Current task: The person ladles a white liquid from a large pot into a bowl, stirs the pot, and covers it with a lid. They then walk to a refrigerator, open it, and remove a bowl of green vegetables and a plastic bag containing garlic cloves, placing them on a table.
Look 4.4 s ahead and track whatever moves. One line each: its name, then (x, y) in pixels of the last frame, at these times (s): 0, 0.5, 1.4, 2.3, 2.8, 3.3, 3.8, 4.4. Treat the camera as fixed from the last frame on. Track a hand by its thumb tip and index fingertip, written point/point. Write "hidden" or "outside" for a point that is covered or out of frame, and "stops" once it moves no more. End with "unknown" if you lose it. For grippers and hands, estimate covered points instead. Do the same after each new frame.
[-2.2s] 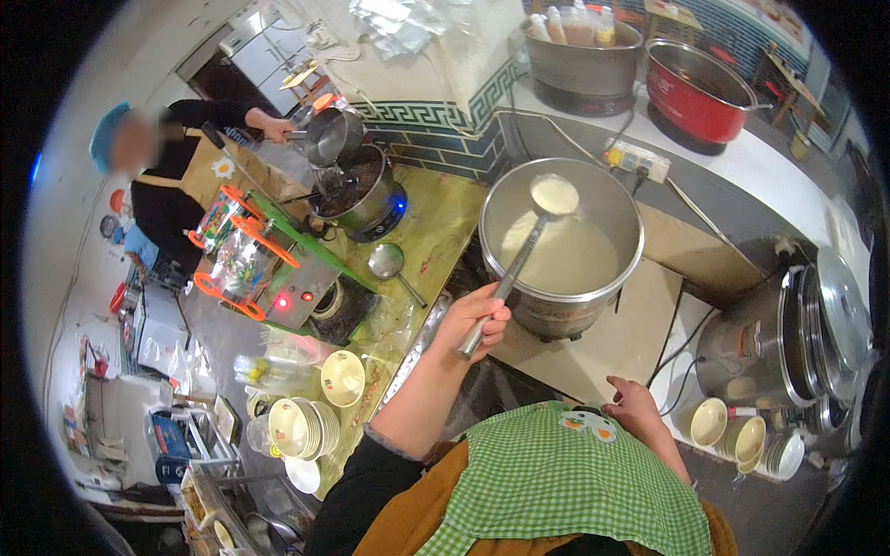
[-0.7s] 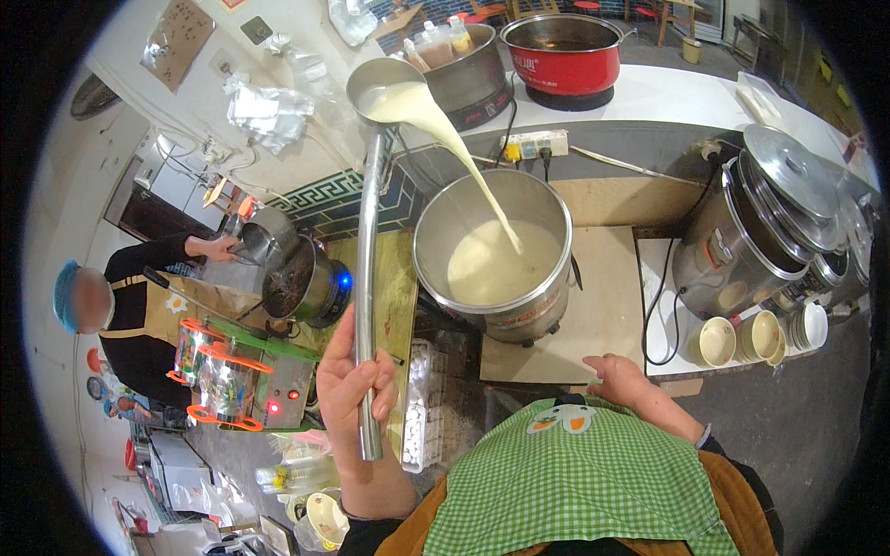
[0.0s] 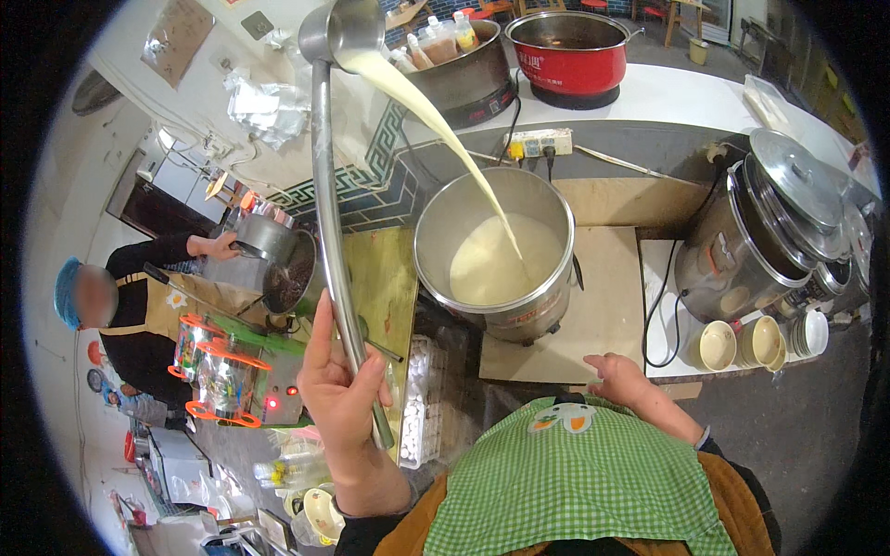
long-handled steel ladle: (327, 195) (448, 265) (496, 273) (487, 278) (480, 273) (499, 213) (509, 139) (502, 247)
left hand: (379, 358)/(330, 295) (448, 351)/(434, 306) (533, 298)/(542, 293) (375, 406)/(378, 390) (381, 379)/(385, 376) (382, 375)/(385, 382) (378, 382)/(380, 391) (368, 399)/(371, 405)
right hand: (589, 391)/(589, 362) (602, 379)/(601, 352) (534, 292)/(531, 305) (514, 279)/(518, 282) (540, 372)/(540, 336) (565, 387)/(578, 321) (587, 371)/(606, 291) (590, 333)/(575, 289)

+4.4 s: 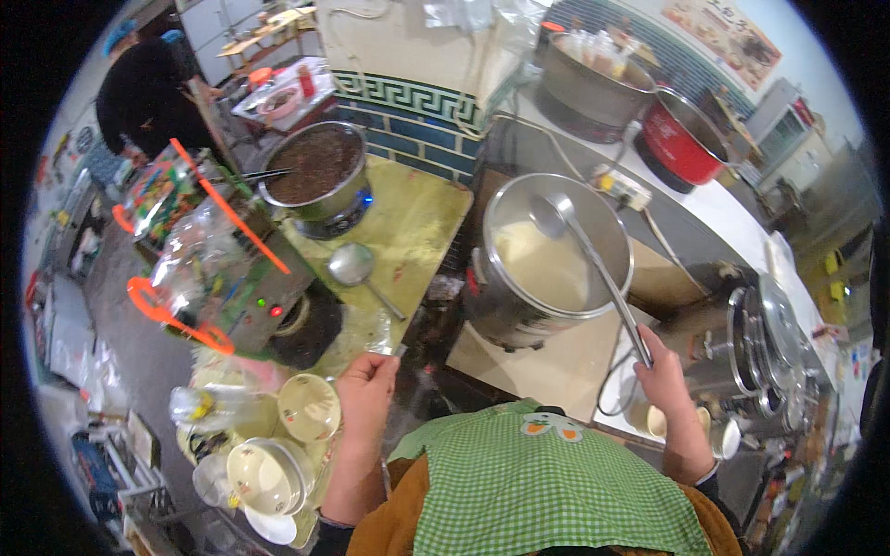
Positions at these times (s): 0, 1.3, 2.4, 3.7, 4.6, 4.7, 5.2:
long-handled steel ladle: (595, 261) (638, 286) (744, 213) (595, 288) (732, 256) (741, 237) (613, 270)
left hand: (391, 359)/(391, 368) (438, 426)/(428, 402) (401, 441)/(396, 419) (406, 464)/(397, 446) (395, 442)/(392, 422) (393, 443)/(389, 423) (398, 448)/(392, 428)
right hand: (641, 366)/(643, 327) (675, 379)/(670, 342) (722, 380)/(749, 334) (636, 334)/(626, 312) (733, 394)/(749, 340) (729, 385)/(751, 335) (653, 360)/(652, 323)

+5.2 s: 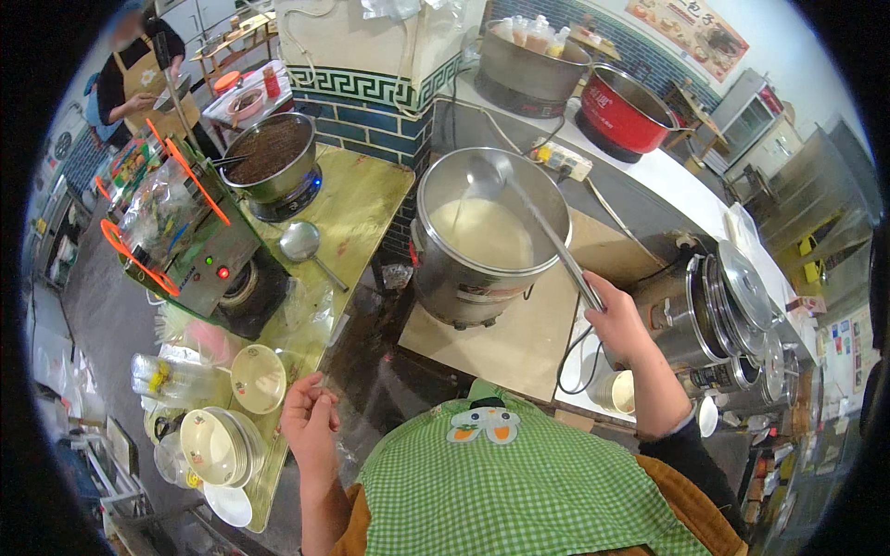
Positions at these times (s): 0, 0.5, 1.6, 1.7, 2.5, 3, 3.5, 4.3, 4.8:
long-handled steel ladle: (540, 222) (508, 237) (634, 191) (635, 185) (599, 173) (530, 237) (518, 247) (620, 205) (677, 143)
left hand: (326, 398)/(320, 377) (333, 435)/(322, 417) (329, 380)/(327, 361) (328, 380)/(326, 361) (333, 387)/(331, 369) (337, 423)/(330, 409) (342, 425)/(332, 410) (340, 381)/(339, 364) (334, 386)/(332, 368)
right hand: (593, 312)/(588, 274) (538, 263)/(537, 260) (664, 322)/(669, 271) (669, 319)/(676, 268) (631, 310)/(639, 260) (562, 269)/(558, 267) (558, 268)/(546, 260) (660, 330)/(662, 277) (691, 305)/(707, 244)

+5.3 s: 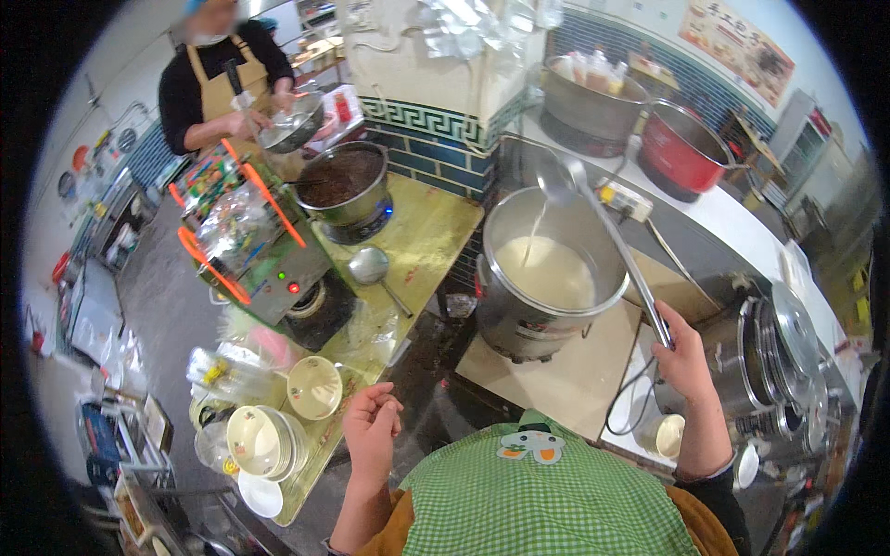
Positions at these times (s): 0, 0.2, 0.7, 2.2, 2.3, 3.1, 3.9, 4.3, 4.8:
long-handled steel ladle: (615, 239) (597, 265) (572, 284) (724, 173) (723, 172) (589, 277) (597, 288) (657, 262) (706, 194)
left hand: (390, 403)/(389, 388) (387, 414)/(384, 399) (391, 444)/(383, 429) (377, 401)/(377, 387) (378, 401)/(378, 387) (377, 428)/(373, 414) (393, 400)/(393, 385) (389, 393)/(390, 377) (378, 394)/(379, 380)
right hand: (659, 350)/(660, 308) (639, 326)/(631, 298) (592, 300)/(590, 295) (728, 337)/(749, 278) (723, 333)/(746, 277) (617, 310)/(610, 302) (638, 353)/(632, 324) (684, 376)/(693, 325) (722, 358)/(743, 295)

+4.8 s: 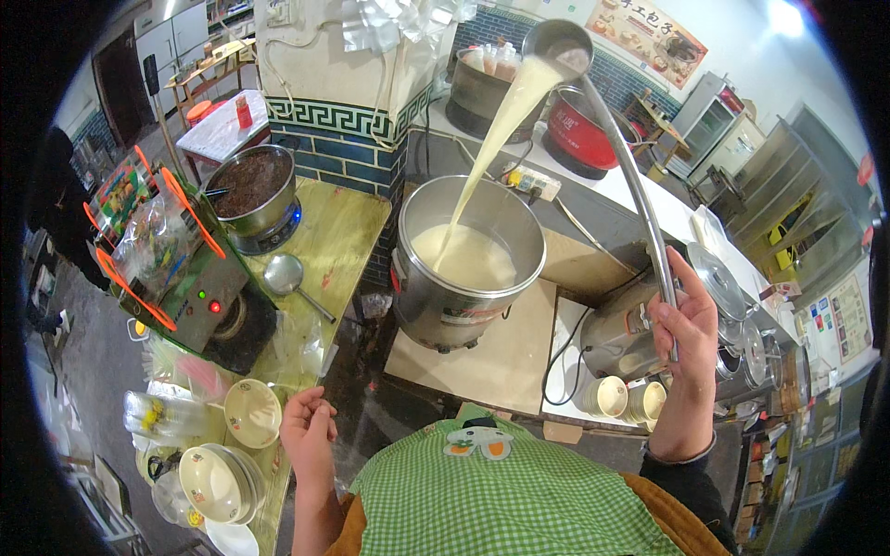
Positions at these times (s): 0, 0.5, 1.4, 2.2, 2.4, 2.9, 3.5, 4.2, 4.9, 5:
long-handled steel ladle: (627, 167) (554, 210) (490, 268) (594, 218) (613, 188) (584, 168) (491, 269) (497, 278) (484, 271) (487, 270)
white bowl: (231, 538) (231, 538) (231, 538) (231, 538) (231, 538) (231, 538) (231, 538) (254, 533) outside outside
left hand: (324, 406)/(322, 391) (326, 403)/(323, 388) (339, 451)/(329, 437) (338, 407)/(334, 390) (336, 408)/(332, 392) (351, 402)/(343, 384) outside/(214, 554) (273, 550)/(263, 549) outside outside
right hand: (661, 308)/(670, 252) (599, 318)/(597, 274) (527, 284)/(518, 279) (638, 330)/(637, 283) (654, 318)/(658, 267) (621, 300)/(629, 257) (537, 300)/(528, 279) (520, 293)/(518, 282) (520, 284)/(517, 280) (515, 279)/(516, 276)

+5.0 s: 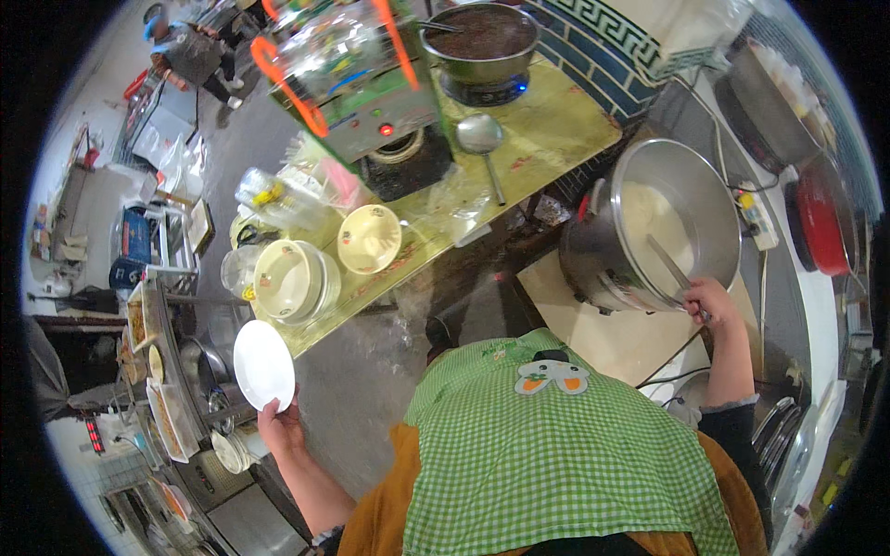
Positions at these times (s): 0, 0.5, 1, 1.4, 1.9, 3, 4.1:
long-handled steel ladle: (670, 265) (703, 280) (756, 299) (765, 294) (700, 299) (667, 286) (710, 318)
white bowl: (264, 366) (438, 240) (586, 194) (609, 192) (623, 192) (603, 196) (611, 187)
left hand: (276, 401)/(267, 384) (419, 288)/(413, 254) (565, 206)/(562, 179) (592, 179)/(593, 170) (603, 178)/(593, 167) (585, 194)/(572, 180) (598, 180)/(592, 166)
right hand: (685, 296)/(689, 293) (708, 366)/(711, 339) (702, 439)/(735, 403) (683, 447)/(724, 419) (651, 424)/(687, 393) (639, 391)/(659, 365) (651, 425)/(691, 394)

